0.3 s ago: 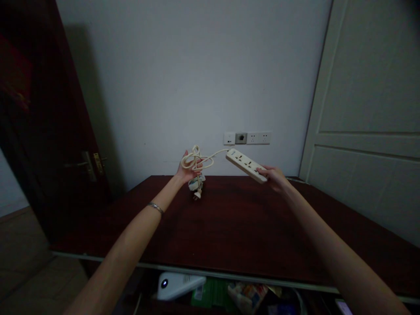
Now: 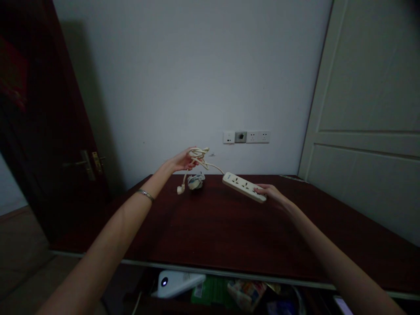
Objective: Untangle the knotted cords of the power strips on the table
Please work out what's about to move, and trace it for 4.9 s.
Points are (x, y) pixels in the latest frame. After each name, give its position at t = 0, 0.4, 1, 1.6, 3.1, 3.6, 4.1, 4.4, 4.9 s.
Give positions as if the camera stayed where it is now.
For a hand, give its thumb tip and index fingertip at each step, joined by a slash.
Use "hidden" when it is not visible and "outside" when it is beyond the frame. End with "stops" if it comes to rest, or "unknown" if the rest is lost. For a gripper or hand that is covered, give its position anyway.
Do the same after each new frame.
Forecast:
white power strip with cream cord: (243, 187) (240, 202) (236, 208) (243, 213) (239, 213) stops
left hand: (197, 149)/(202, 160) (208, 159)/(209, 168) (212, 166)/(215, 171) (205, 168)/(209, 177) (220, 188)/(225, 187) (222, 188)/(222, 189) (207, 167)/(207, 168) (214, 166)/(215, 166) (221, 167)/(222, 168)
right hand: (253, 190)/(249, 187) (250, 203)/(246, 202) (224, 200)/(223, 204) (210, 206)/(211, 202) (226, 183)/(225, 179) (223, 184)/(222, 184) (238, 199)/(234, 197) (233, 201)/(228, 188) (216, 171)/(215, 173)

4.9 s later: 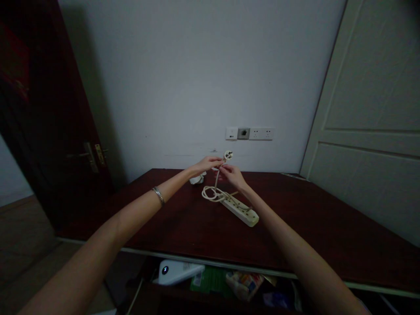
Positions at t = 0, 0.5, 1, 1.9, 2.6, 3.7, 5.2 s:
white power strip with cream cord: (239, 209) (238, 210) (237, 204) (231, 199) (206, 187) (228, 179) (231, 180)
left hand: (223, 163)/(225, 165) (218, 189)/(216, 184) (215, 154)/(217, 155) (225, 102)/(223, 108) (221, 84)/(223, 86) (211, 95)/(217, 88) (206, 106)/(210, 104)
right hand: (218, 167)/(217, 169) (225, 159)/(226, 163) (239, 129)/(239, 134) (248, 63)/(250, 66) (251, 63)/(251, 64) (224, 103)/(221, 96) (245, 130)/(244, 132)

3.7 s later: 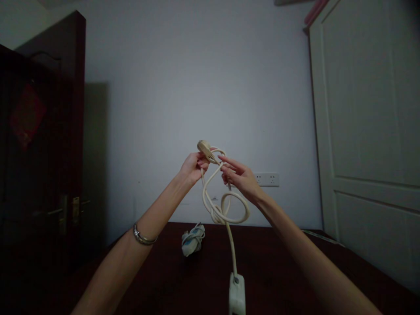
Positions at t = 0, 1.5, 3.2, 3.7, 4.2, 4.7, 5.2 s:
white power strip with cream cord: (237, 296) (240, 279) (227, 271) (165, 262) (176, 262) (201, 269) (215, 279)
left hand: (208, 155)/(215, 149) (203, 166)/(207, 162) (200, 146)/(222, 156) (191, 149)/(195, 154) (191, 157)/(192, 161) (196, 131)/(204, 130) (191, 136)/(191, 136)
right hand: (223, 168)/(218, 158) (250, 187)/(249, 188) (267, 67)/(259, 69) unknown

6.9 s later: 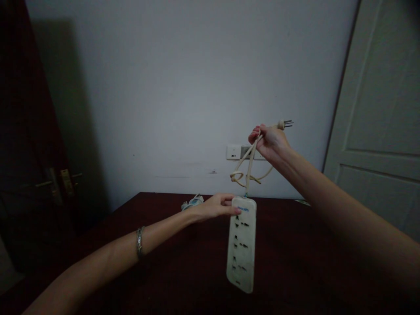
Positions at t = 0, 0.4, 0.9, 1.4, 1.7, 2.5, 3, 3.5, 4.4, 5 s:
white power strip with cream cord: (241, 243) (184, 224) (182, 240) (191, 247) (192, 249) (195, 247) (196, 244) stops
left hand: (242, 213)/(245, 206) (199, 197)/(205, 200) (201, 221)/(200, 223) (208, 233)/(206, 230) (207, 234)/(208, 234) (242, 197)/(240, 200) (232, 189)/(232, 194) (241, 201)/(239, 206) (235, 199)/(232, 190) (231, 192)/(227, 184)
right hand: (259, 128)/(262, 126) (279, 141)/(278, 144) (298, 120)/(299, 122) (282, 117)/(283, 118) (264, 122)/(271, 127) (254, 133)/(254, 131) (271, 150)/(280, 150) (270, 161)/(284, 154) (263, 163)/(271, 162) (259, 165)/(259, 165)

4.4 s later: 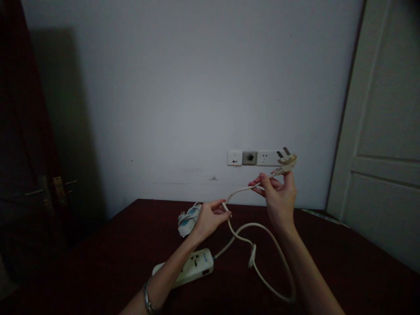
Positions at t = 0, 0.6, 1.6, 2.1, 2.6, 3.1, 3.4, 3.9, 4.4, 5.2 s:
left hand: (231, 214)/(229, 202) (227, 205)/(224, 195) (233, 214)/(228, 201) (233, 216)/(229, 201) (231, 211)/(223, 199) (233, 214)/(229, 205) (235, 216)/(228, 203) (230, 211)/(232, 205) (223, 206)/(225, 207) (225, 213)/(223, 201)
right hand: (261, 175)/(271, 173) (258, 176)/(258, 175) (243, 183)/(248, 183) (239, 189)/(244, 188) (234, 189)/(236, 189) (233, 191)/(237, 193) (232, 195)/(235, 198) (227, 201)/(229, 208) (231, 205)/(229, 209) (236, 194)/(237, 193)

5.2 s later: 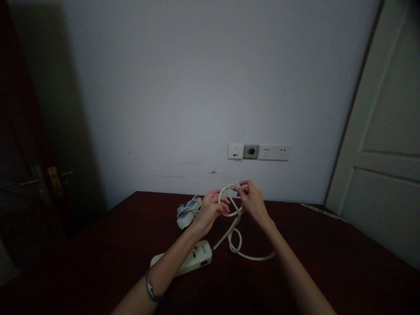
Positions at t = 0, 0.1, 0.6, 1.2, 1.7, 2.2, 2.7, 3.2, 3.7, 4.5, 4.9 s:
white power strip with cream cord: (185, 259) (185, 260) (185, 259) (185, 259) (184, 259) (181, 259) (181, 260) (181, 262) (181, 263) (179, 268) (180, 270)
left hand: (225, 206)/(223, 194) (223, 197)/(224, 195) (218, 198)/(222, 193) (220, 207)/(222, 211) (223, 209)/(224, 213) (195, 179)/(193, 179) (181, 176)/(177, 174) (209, 183)/(207, 181) (234, 220)/(239, 219) (223, 208)/(217, 225) (236, 224)/(220, 242)
right hand: (237, 188)/(237, 187) (234, 189)/(234, 190) (231, 190)/(230, 187) (230, 192)/(229, 193) (235, 190)/(235, 195) (237, 205)/(231, 205) (243, 229)/(242, 226) (210, 198)/(205, 202) (233, 161)/(230, 167) (294, 141)/(296, 145) (290, 140)/(298, 142)

